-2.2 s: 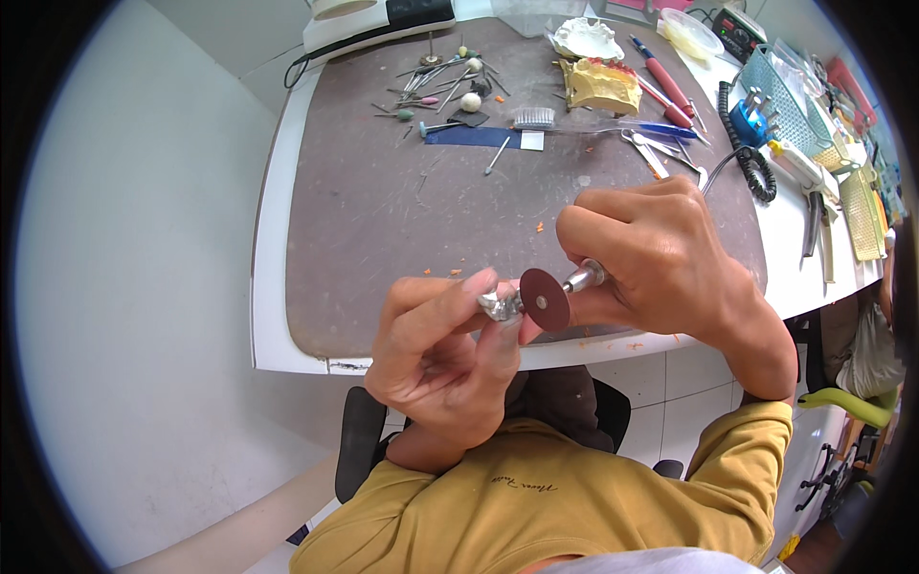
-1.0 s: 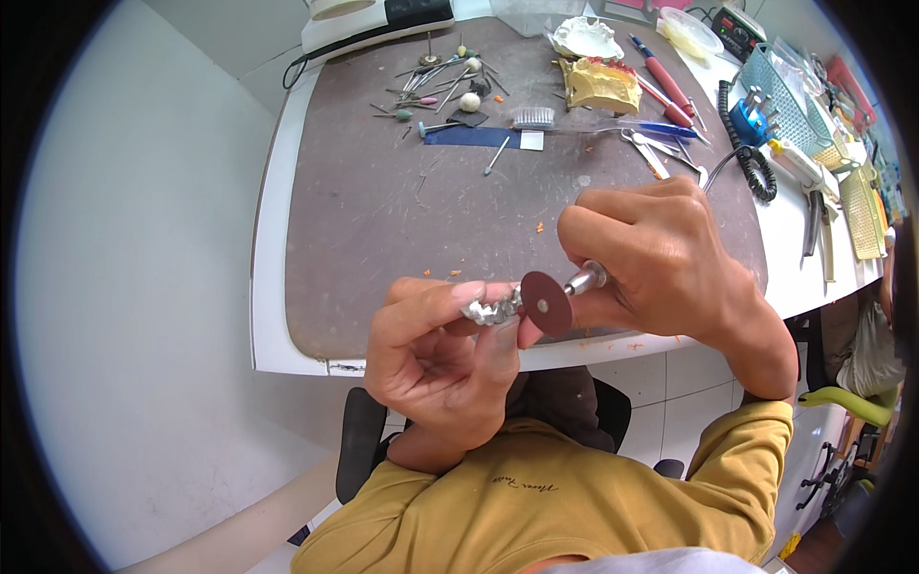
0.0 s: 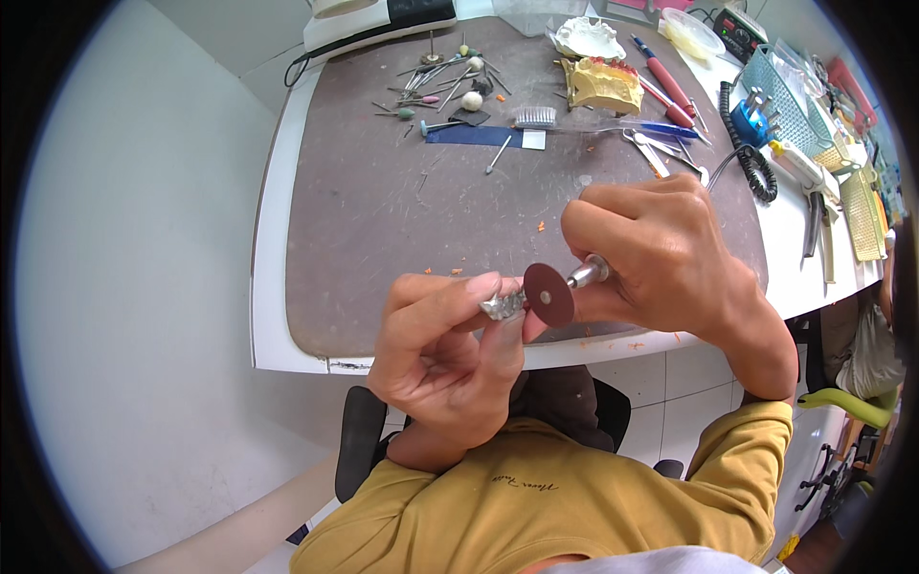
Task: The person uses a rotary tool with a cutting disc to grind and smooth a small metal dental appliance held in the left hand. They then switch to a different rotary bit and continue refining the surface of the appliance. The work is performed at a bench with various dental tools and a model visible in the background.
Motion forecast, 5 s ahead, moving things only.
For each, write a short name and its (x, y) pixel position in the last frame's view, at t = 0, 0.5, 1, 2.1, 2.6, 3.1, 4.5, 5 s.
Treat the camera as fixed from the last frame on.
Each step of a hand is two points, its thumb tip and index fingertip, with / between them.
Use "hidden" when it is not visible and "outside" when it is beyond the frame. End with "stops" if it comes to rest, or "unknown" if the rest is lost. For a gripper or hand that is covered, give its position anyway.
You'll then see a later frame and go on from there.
silver metal dental bridge: (503, 304) (505, 301) (515, 251) (519, 252) (504, 261) (498, 260) (496, 263) (485, 257)
rotary handpiece with cutting disc: (613, 261) (616, 258) (669, 244) (655, 269) (621, 240) (619, 240) (613, 247) (618, 238)
left hand: (519, 315)/(476, 277) (515, 314)/(481, 276) (495, 266)/(503, 223) (487, 273)/(472, 239) (473, 272)/(460, 243) (478, 291)/(456, 255) (501, 298)/(461, 275) (471, 280)/(440, 253)
right hand: (544, 309)/(607, 253) (544, 310)/(610, 250) (560, 254)/(554, 190) (562, 279)/(574, 249) (534, 344)/(612, 252) (535, 312)/(610, 246) (534, 297)/(605, 250) (539, 302)/(611, 240)

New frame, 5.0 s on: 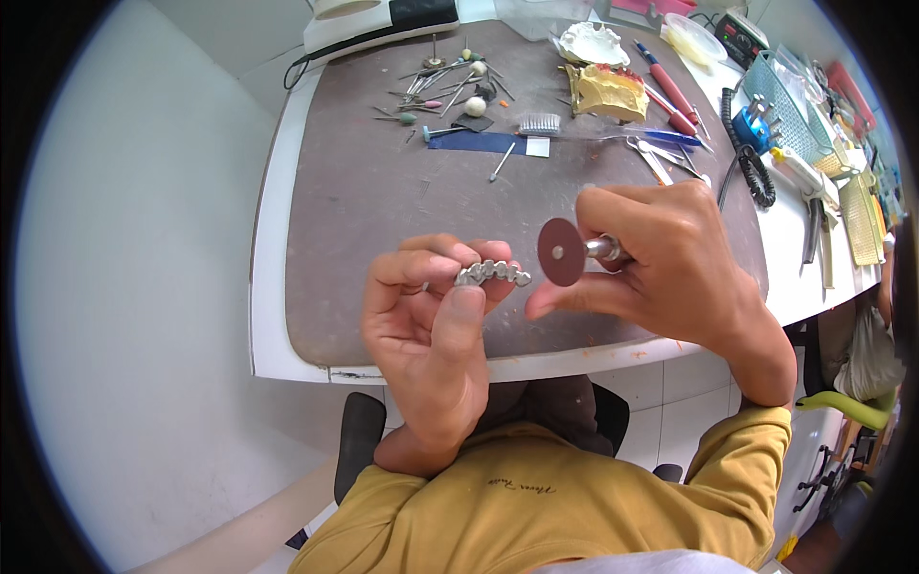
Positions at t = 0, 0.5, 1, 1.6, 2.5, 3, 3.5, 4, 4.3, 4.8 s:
silver metal dental bridge: (492, 270) (493, 249) (513, 240) (527, 203) (528, 199) (520, 182) (510, 187) (510, 195) stops
rotary handpiece with cutting disc: (623, 250) (651, 175) (643, 246) (668, 189) (645, 207) (637, 211) (623, 205) (619, 214) stops
left hand: (478, 292)/(447, 266) (454, 255)/(462, 234) (497, 249)/(494, 228) (523, 210)/(525, 158) (511, 199)/(519, 185) (494, 180)/(515, 164) (495, 193)/(507, 183) (498, 204)/(504, 193) stops
right hand: (544, 313)/(616, 252) (615, 173)/(611, 146) (568, 260)/(573, 233) (588, 188)/(611, 171) (574, 214)/(573, 194) (555, 216)/(572, 190) (540, 250)/(615, 212) (551, 247)/(613, 215) stops

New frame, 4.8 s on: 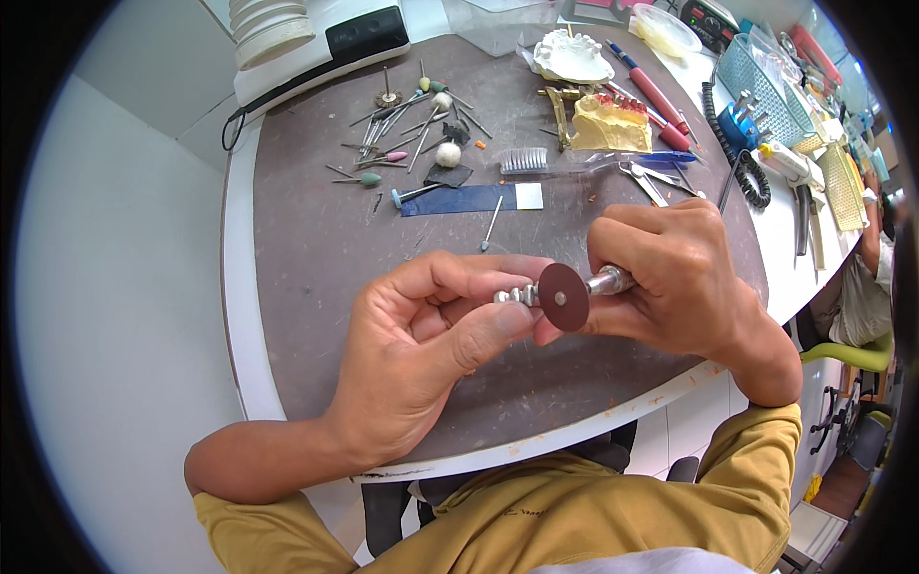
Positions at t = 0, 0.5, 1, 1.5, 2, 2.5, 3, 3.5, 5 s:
silver metal dental bridge: (521, 296) (521, 292) (523, 301) (525, 300) (524, 300) (525, 293) (534, 297) (508, 270) (510, 281)
rotary handpiece with cutting disc: (632, 276) (635, 273) (634, 276) (637, 276) (635, 279) (650, 268) (657, 246) (642, 251) (629, 265)
left hand: (511, 314)/(506, 293) (515, 313)/(509, 292) (521, 323)/(513, 295) (516, 321)/(511, 299) (518, 317)/(511, 300) (510, 310)/(511, 287) (522, 314)/(524, 287) (475, 271)/(496, 248) (491, 295)/(493, 264)
right hand: (556, 323)/(622, 278) (556, 321)/(626, 274) (557, 321)/(626, 278) (559, 326)/(626, 278) (555, 328)/(626, 281) (557, 326)/(638, 274) (579, 275)/(613, 254) (566, 315)/(635, 257) (571, 298)/(621, 264)

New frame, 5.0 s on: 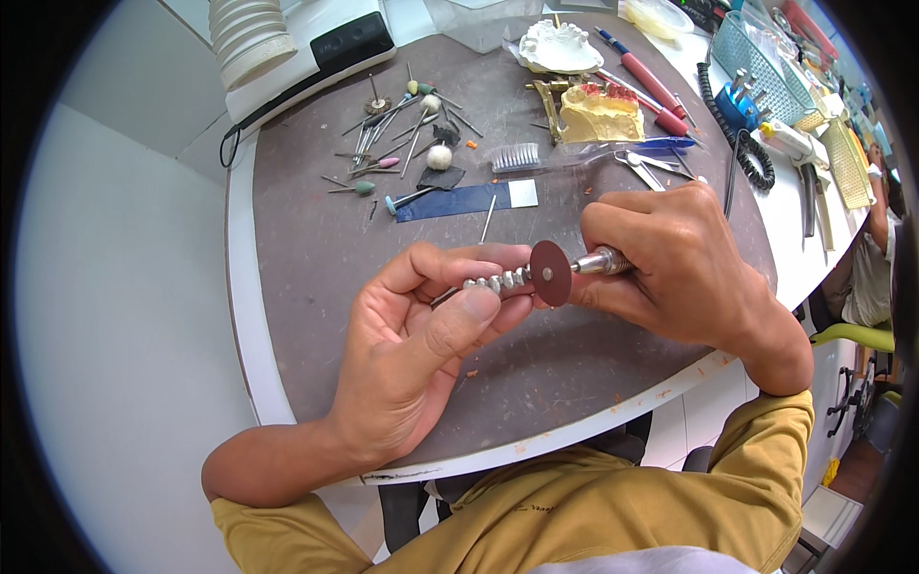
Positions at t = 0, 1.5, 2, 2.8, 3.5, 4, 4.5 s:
silver metal dental bridge: (498, 281) (499, 275) (503, 283) (516, 313) (518, 320) stops
left hand: (479, 297)/(481, 264) (485, 292)/(506, 257) (493, 287)/(521, 248) (497, 285)/(544, 276) (506, 289)/(542, 280) stops
right hand: (567, 293)/(618, 257) (571, 289)/(627, 254) (569, 297)/(627, 255) (570, 312)/(626, 253) (572, 314)/(633, 270) stops

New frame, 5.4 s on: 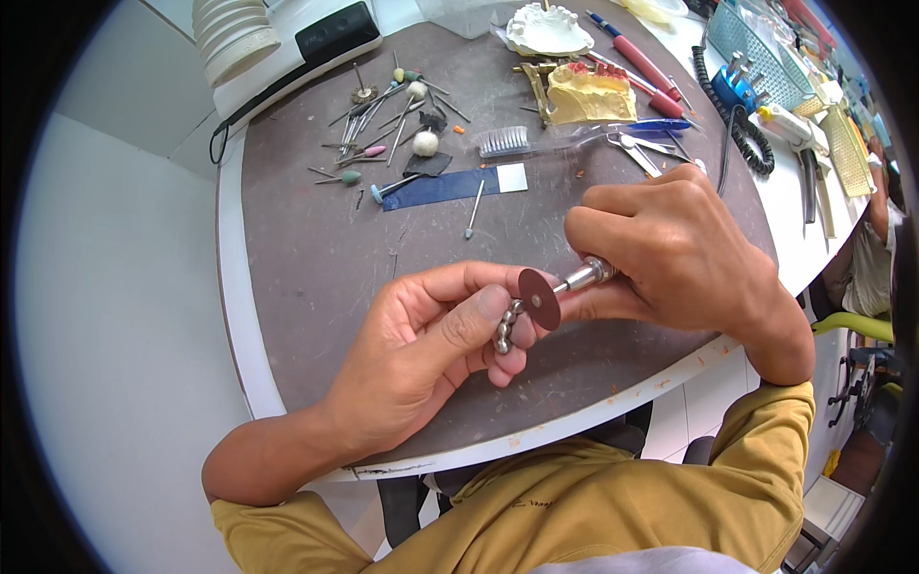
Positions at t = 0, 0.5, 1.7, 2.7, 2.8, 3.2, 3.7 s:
silver metal dental bridge: (507, 324) (507, 329) (510, 325) (493, 287) stops
rotary handpiece with cutting disc: (616, 263) (615, 269) hidden (632, 252) (630, 254) (624, 257) (622, 259)
left hand: (491, 278)/(533, 273) (498, 285)/(538, 282) (500, 275)/(541, 273) (480, 306)/(479, 259) (482, 302)/(480, 260) (483, 305)/(481, 262) (491, 316)/(482, 270)

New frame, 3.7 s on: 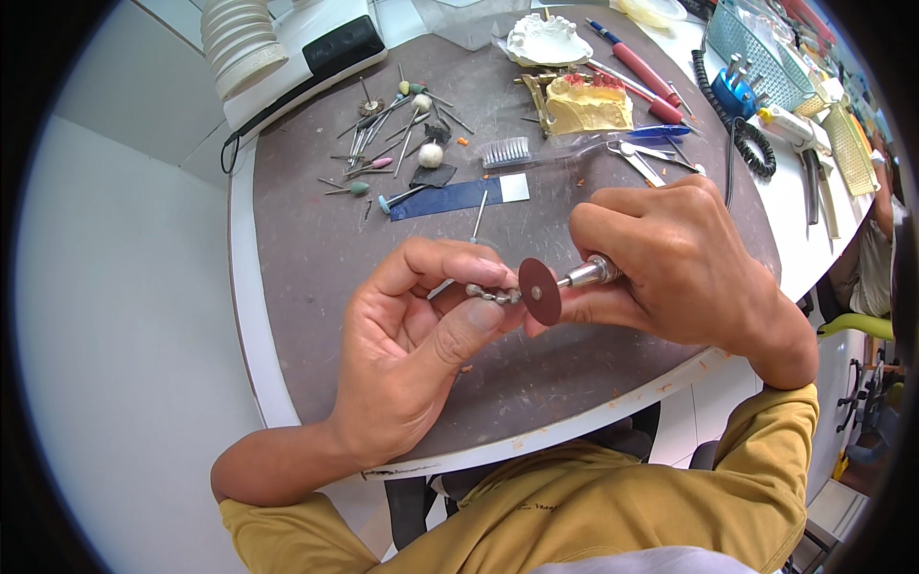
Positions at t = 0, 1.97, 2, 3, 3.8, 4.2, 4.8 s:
silver metal dental bridge: (494, 296) (489, 283) (489, 283) (489, 274) (433, 235) (437, 263) (446, 240)
rotary handpiece with cutting disc: (622, 265) (623, 256) (623, 256) (626, 252) (600, 251) (584, 276) (611, 280)
left hand: (492, 322)/(484, 278) (466, 293)/(476, 245) (465, 294)/(477, 246) (461, 282)/(474, 234) (413, 247)/(420, 215) (418, 247)/(423, 228) (427, 252)/(430, 235)
right hand: (557, 316)/(620, 258) (559, 304)/(619, 253) (560, 304)/(619, 253) (552, 310)/(618, 248) (602, 260)/(598, 237) (609, 277)/(607, 261) (621, 296)/(615, 261)

